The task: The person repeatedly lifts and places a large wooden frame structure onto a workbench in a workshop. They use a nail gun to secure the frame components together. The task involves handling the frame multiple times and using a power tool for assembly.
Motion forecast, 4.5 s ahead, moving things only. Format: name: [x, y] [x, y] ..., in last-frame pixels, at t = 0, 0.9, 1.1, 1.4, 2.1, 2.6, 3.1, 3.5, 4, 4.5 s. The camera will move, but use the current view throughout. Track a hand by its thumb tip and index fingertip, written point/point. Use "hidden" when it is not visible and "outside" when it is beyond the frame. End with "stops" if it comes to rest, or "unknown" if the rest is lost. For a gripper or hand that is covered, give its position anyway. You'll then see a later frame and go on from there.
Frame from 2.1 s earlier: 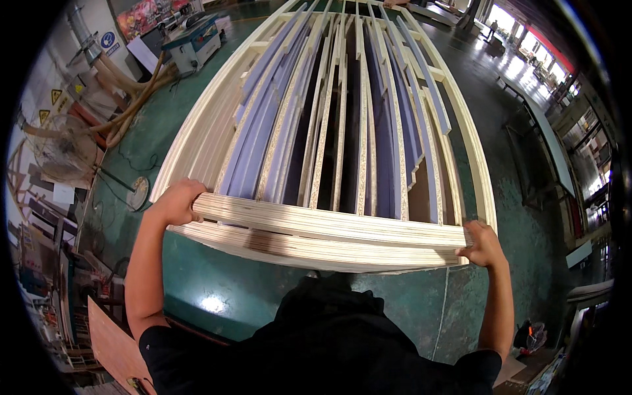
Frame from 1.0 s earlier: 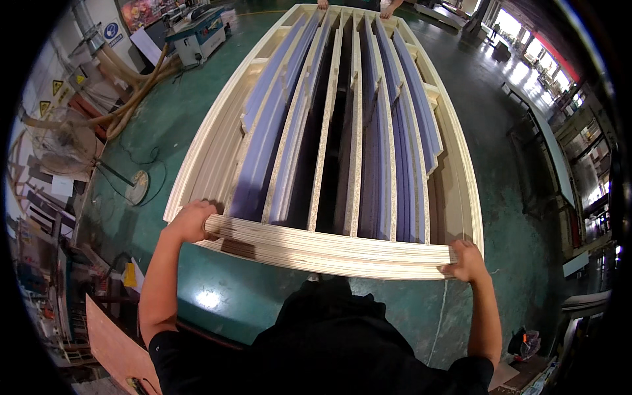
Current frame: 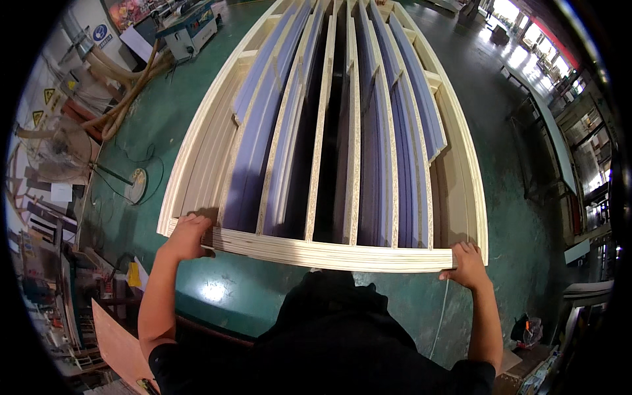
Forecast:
slatted wooden frame: [324, 99] [366, 112] [365, 112] [324, 96] [322, 103] [411, 144] stops
yellow pneumatic nail gun: [147, 387] [147, 387] [147, 387] [147, 387] [147, 387] [147, 387] [147, 387] [147, 387] [156, 379] outside
left hand: [209, 255]/[209, 230] [199, 243]/[200, 222] [202, 246]/[195, 222] [152, 231]/[154, 227] [172, 231]/[169, 221] [189, 235]/[178, 233] [218, 335]/[224, 334] [239, 344]/[243, 340] [183, 249]/[186, 244] [170, 255]/[172, 248]
right hand: [441, 277]/[452, 251] [442, 275]/[452, 254] [459, 260]/[472, 237] [478, 235]/[484, 236] [482, 240]/[490, 244] [424, 240]/[428, 230] [248, 295]/[250, 292] [151, 361]/[154, 363] [160, 384]/[159, 384] outside

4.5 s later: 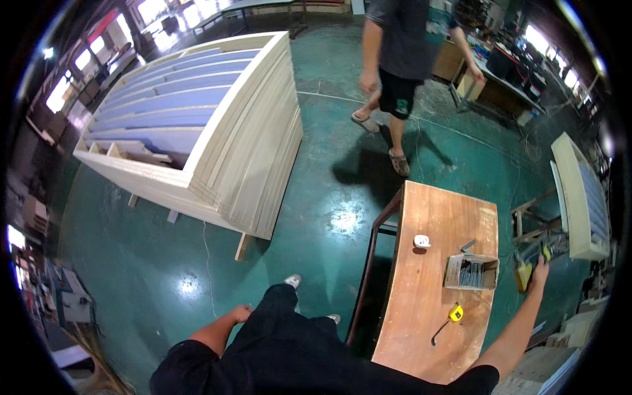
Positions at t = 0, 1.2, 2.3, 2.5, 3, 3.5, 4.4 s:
yellow pneumatic nail gun: [530, 267] [120, 231] [91, 153] [87, 137] [98, 118] [106, 115] [122, 103]
left hand: [258, 315]/[251, 315] [134, 258]/[140, 245] [113, 122]/[115, 116] [123, 117]/[127, 109] [125, 116]/[127, 112] [120, 116]/[122, 109] [126, 118]/[129, 113]
right hand: [542, 254]/[541, 258] [155, 257]/[159, 265] [90, 166]/[99, 157] [87, 145]/[94, 135] [94, 128]/[103, 117] [102, 122]/[109, 113] [120, 108]/[125, 105]

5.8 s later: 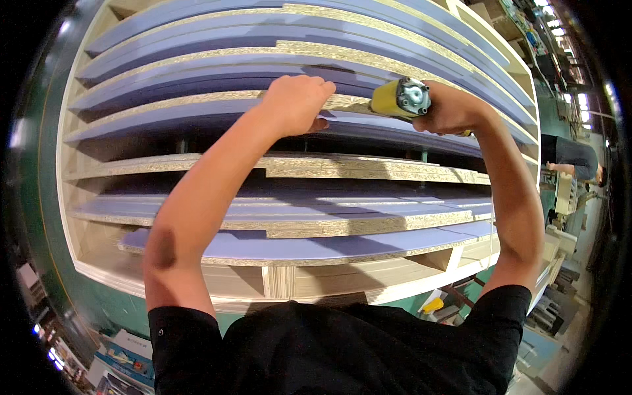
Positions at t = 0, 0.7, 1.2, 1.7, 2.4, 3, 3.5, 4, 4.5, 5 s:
yellow pneumatic nail gun: [400, 99] [508, 202] [495, 187] [478, 128] [479, 130] [515, 230] [468, 290] [422, 306] [474, 301] [510, 248]
left hand: [316, 119]/[317, 95] [308, 108]/[308, 83] [389, 123]/[389, 88] [430, 131]/[427, 119] [428, 131]/[426, 117] [423, 126]/[442, 120] [452, 137]/[458, 120] [461, 286]/[455, 285] [479, 257]/[476, 257] [479, 197]/[478, 199]
right hand: [418, 127]/[404, 110] [503, 220]/[505, 207] [495, 209]/[499, 184] [487, 152]/[479, 124] [488, 154]/[478, 123] [510, 243]/[516, 231] [463, 296]/[464, 291] [420, 304]/[420, 303] [471, 303]/[478, 302] [506, 251]/[512, 250]

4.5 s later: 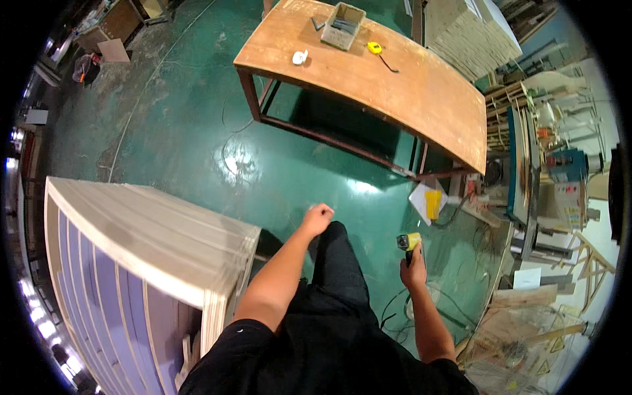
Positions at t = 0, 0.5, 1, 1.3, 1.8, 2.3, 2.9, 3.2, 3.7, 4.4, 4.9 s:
yellow pneumatic nail gun: [410, 247] [376, 98] [255, 59] [238, 12] outside outside [397, 59] [411, 77] hidden hidden hidden
left hand: [331, 210]/[330, 213] [225, 184]/[226, 189] [183, 187]/[187, 186] [146, 76]/[147, 78] [161, 35]/[159, 40] outside/[212, 2] outside outside [218, 4]/[216, 9] outside outside
right hand: [404, 258]/[420, 237] [376, 112]/[383, 93] [255, 64]/[256, 65] [231, 16]/[235, 14] outside outside [403, 58]/[401, 61] [415, 75]/[416, 81] [280, 5]/[281, 6] outside outside

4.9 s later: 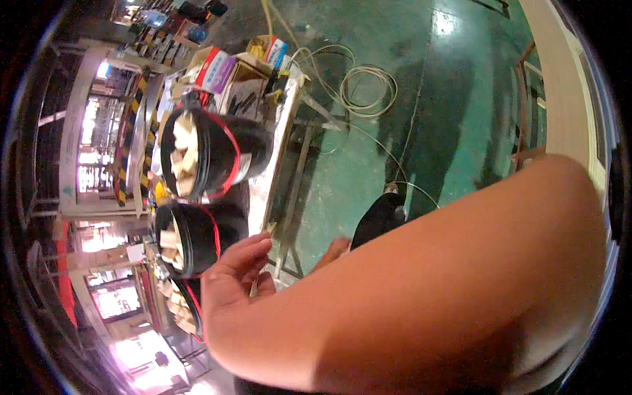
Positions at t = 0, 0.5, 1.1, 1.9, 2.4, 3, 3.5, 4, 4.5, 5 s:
left hand: [348, 231]/[348, 233] [395, 87]/[395, 94] outside unknown
right hand: [328, 313]/[315, 291] outside unknown

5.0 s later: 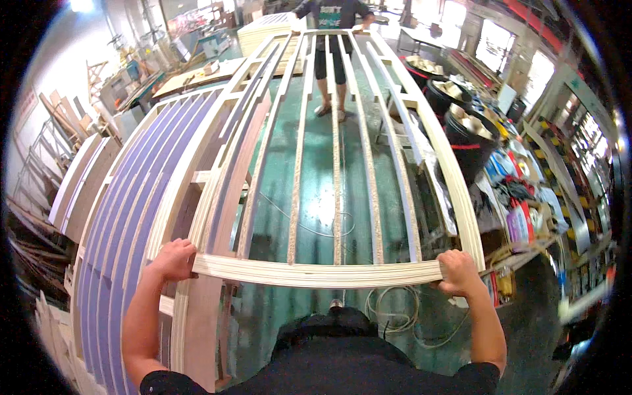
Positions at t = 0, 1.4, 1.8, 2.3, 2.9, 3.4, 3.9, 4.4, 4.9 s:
slatted wooden frame: [334, 128] [307, 34] [311, 22] [307, 16] [293, 13] [291, 13] [278, 13] [271, 15] [271, 15]
left hand: [195, 273]/[192, 256] [267, 75]/[266, 69] [267, 58]/[269, 53] [268, 44]/[269, 40] [268, 35]/[268, 32] [268, 31]/[269, 29] [255, 32]/[256, 30] [248, 35]/[249, 32] [248, 37]/[249, 35]
right hand: [444, 281]/[442, 262] [376, 80]/[375, 71] [356, 61]/[357, 54] [339, 44]/[341, 40] [328, 33]/[330, 30] [324, 30]/[325, 26] [309, 28]/[310, 25] [301, 30]/[302, 27] [301, 30]/[302, 27]

